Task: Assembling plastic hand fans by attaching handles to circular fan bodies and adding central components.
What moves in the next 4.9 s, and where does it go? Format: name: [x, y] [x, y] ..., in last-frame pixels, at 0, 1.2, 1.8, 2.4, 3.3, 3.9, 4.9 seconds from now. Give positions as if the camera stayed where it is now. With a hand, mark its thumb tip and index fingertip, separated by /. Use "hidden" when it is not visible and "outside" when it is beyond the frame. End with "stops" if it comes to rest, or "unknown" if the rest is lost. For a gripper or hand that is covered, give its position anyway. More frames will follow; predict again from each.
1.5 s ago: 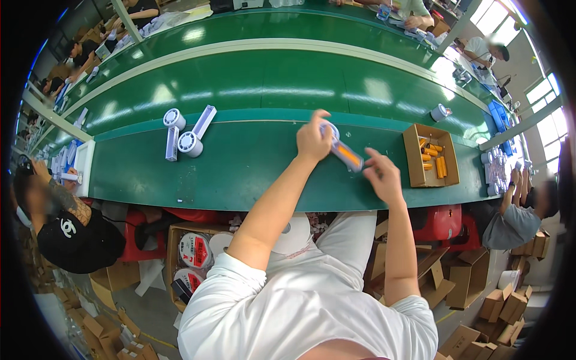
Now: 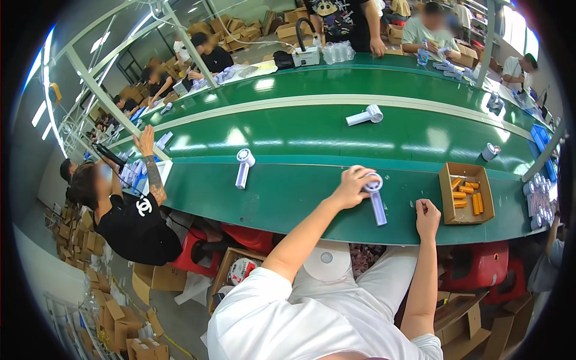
lavender hand fan body: [375, 195] [385, 179] stops
white foam tape roll: [327, 258] [329, 257] [345, 273] [363, 229] [365, 228] [359, 229] [353, 221]
orange battery with wire: hidden [463, 223] [428, 234] [396, 260] [383, 261] [375, 261] [388, 250]
left hand: [368, 195]/[377, 181] [349, 284]/[358, 271] [338, 293]/[349, 260] [373, 269]/[357, 213] [361, 252]/[359, 211] [350, 253]/[350, 218] [361, 239]/[347, 209]
right hand: [420, 200]/[420, 203] [465, 216]/[472, 213] [420, 238]/[422, 221] [377, 251]/[383, 253] [363, 255]/[374, 266] [356, 263]/[368, 238] [384, 246]/[377, 234]

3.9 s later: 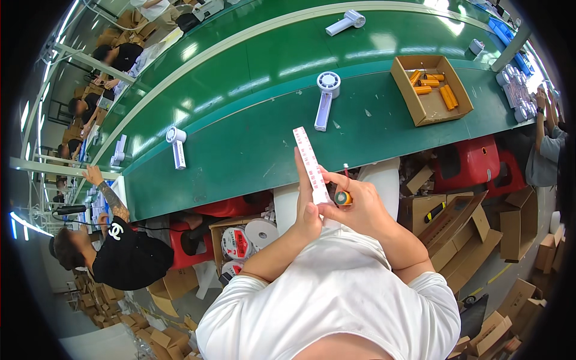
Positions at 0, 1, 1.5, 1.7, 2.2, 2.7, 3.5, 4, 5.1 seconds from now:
lavender hand fan body: [327, 97] [327, 97] [327, 97] [327, 97] [327, 97] [327, 97] [327, 97] [338, 100] [337, 109]
white foam tape roll: [311, 166] [302, 158] [294, 154] [294, 155] [314, 173] [309, 173] [292, 206] [296, 205] [296, 205]
orange battery with wire: [343, 198] [355, 179] [346, 183] [343, 178] [370, 130] [368, 137] [377, 113] [388, 111] [380, 124]
left hand: [305, 202]/[298, 155] [316, 177]/[292, 146] [334, 179]/[295, 136] [332, 186]/[306, 141] [349, 209]/[329, 158] [346, 202]/[323, 155] [320, 208]/[317, 199] [334, 110]/[335, 109] [332, 88]/[331, 79]
right hand: [322, 206]/[325, 173] [347, 177]/[336, 163] [345, 185]/[348, 168] [344, 179]/[345, 160] [367, 129]/[369, 118] [367, 140]/[373, 132] [377, 108]/[381, 106] [387, 108]/[388, 106] [368, 116]/[374, 100]

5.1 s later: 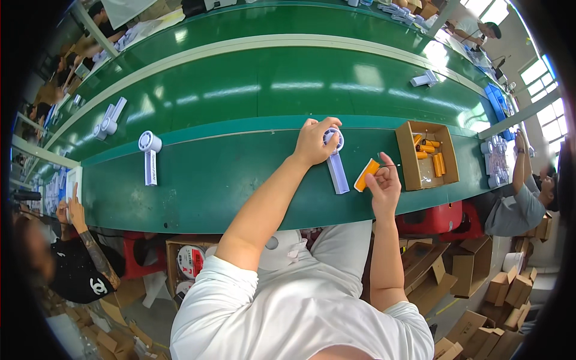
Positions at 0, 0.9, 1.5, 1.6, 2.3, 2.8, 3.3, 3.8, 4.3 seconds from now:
lavender hand fan body: [335, 157] [334, 151] [327, 111] [326, 107] [302, 84] stops
lavender hand fan body: [112, 120] [112, 120] [112, 120] [112, 120] [112, 120] [112, 120] [150, 89] [357, 163] [351, 170]
lavender hand fan body: [103, 125] [103, 125] [103, 125] [103, 125] [103, 125] [103, 125] [140, 90] [348, 139] [353, 150]
orange battery with wire: [367, 175] [349, 133] [337, 108] [338, 106] [312, 74] stops
left hand: [336, 135]/[338, 125] [334, 137]/[334, 127] [322, 123]/[309, 100] [323, 118]/[310, 94] [187, 94]/[166, 78] [144, 114]/[116, 109] [150, 109]/[141, 97] [309, 157]/[330, 142] [309, 158]/[339, 143]
right hand: [367, 173]/[375, 158] [333, 179]/[334, 160] [367, 143]/[368, 143] [368, 143]/[369, 143] [372, 145]/[373, 146] [373, 148]/[374, 150] [365, 147]/[366, 148] [363, 143]/[363, 142] [421, 155]/[422, 152]

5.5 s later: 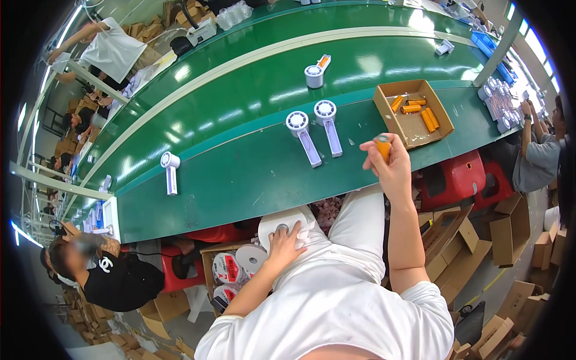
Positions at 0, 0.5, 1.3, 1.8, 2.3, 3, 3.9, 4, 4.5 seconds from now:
white foam tape roll: [282, 230] [293, 186] [283, 188] [286, 185] [258, 178] [319, 192] [296, 184] stops
orange battery with wire: [383, 149] [368, 200] [342, 223] [336, 245] [366, 188] [350, 196] [353, 206] [349, 207] [344, 207]
left hand: [306, 248]/[297, 223] [325, 231]/[290, 182] [298, 235]/[263, 175] [314, 220]/[272, 174] [274, 196]/[243, 164] [329, 223]/[307, 170] [326, 217]/[298, 171] [327, 215]/[300, 171] [329, 220]/[314, 178]
right hand: [370, 147]/[373, 138] [356, 201]/[344, 194] [312, 221]/[320, 216] [313, 235]/[321, 230] [349, 189]/[354, 176] [347, 200]/[341, 188] [347, 210]/[349, 186] [342, 213]/[346, 187] [337, 220]/[341, 192]

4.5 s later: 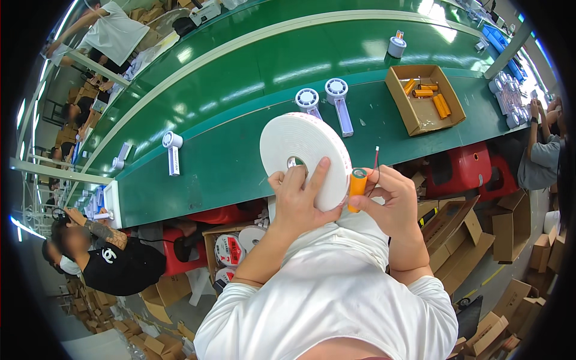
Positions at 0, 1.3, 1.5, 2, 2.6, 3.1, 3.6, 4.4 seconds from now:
lavender hand fan body: [311, 107] [311, 107] [311, 107] [311, 107] [317, 111] [311, 111] [288, 113] [271, 110]
white foam tape roll: [303, 163] [314, 226] [296, 209] stops
orange battery with wire: [356, 189] [393, 115] [383, 120] [385, 120] [389, 122] [373, 114] [282, 112] [276, 118]
left hand: [340, 203]/[327, 158] [328, 258]/[332, 213] [317, 234]/[309, 205] [320, 189]/[321, 176] [316, 128]/[319, 125] [312, 100]/[308, 92] [311, 103]/[313, 98] [314, 107]/[315, 104]
right hand: [349, 203]/[355, 173] [395, 117]/[395, 110] [384, 120]/[385, 114] [382, 120]/[384, 114] [384, 122]/[385, 116] [384, 125]/[386, 117] [338, 138]/[344, 115] [321, 148]/[320, 129]

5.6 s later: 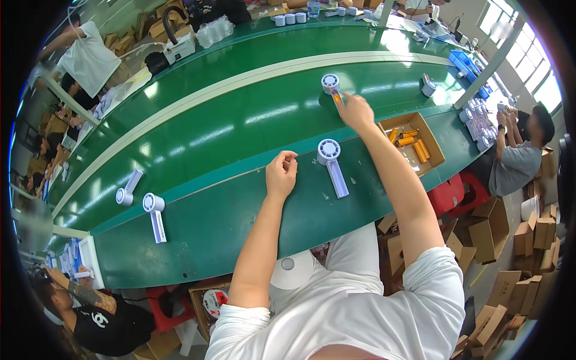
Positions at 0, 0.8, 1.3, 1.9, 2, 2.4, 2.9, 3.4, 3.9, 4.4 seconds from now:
lavender hand fan body: [334, 91] [432, 132] stops
white foam tape roll: [289, 266] [289, 266] [289, 266] [300, 275] [315, 278] [310, 239] [293, 237] [297, 236] [301, 242] [320, 252]
orange battery with wire: [337, 99] [436, 143] stops
orange battery with wire: hidden [412, 132] [399, 198] [390, 216] [394, 221] [373, 248] [359, 249] [349, 251] [390, 219] [370, 220]
left hand: [294, 159]/[295, 157] [341, 194]/[333, 179] [333, 240]/[327, 224] [311, 298]/[303, 264] [319, 306]/[308, 262] [344, 277]/[314, 235] [328, 262]/[290, 226] [333, 263]/[325, 234] [335, 270]/[320, 234] [351, 278]/[347, 242]
right hand: [344, 101]/[348, 95] [409, 132]/[410, 124] [405, 189]/[395, 182] [378, 221]/[375, 212] [380, 225]/[378, 217] [355, 251]/[354, 248] [351, 258]/[346, 241] [346, 261]/[348, 238] [387, 224]/[390, 205] [370, 223]/[379, 212]

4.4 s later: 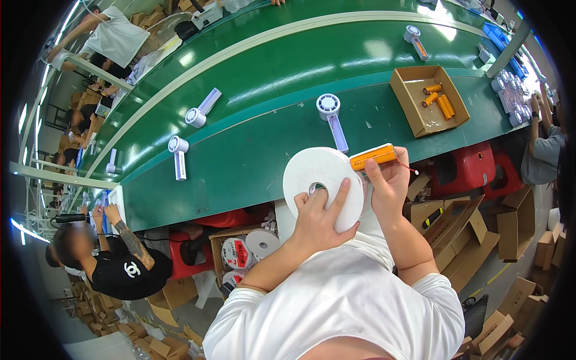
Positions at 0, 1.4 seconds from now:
white foam tape roll: [322, 189] [297, 208]
orange battery with wire: [373, 157] [383, 125]
left hand: [354, 225]/[348, 180] [319, 230]/[308, 203]
right hand: [372, 160]/[384, 151] [385, 122]/[389, 115]

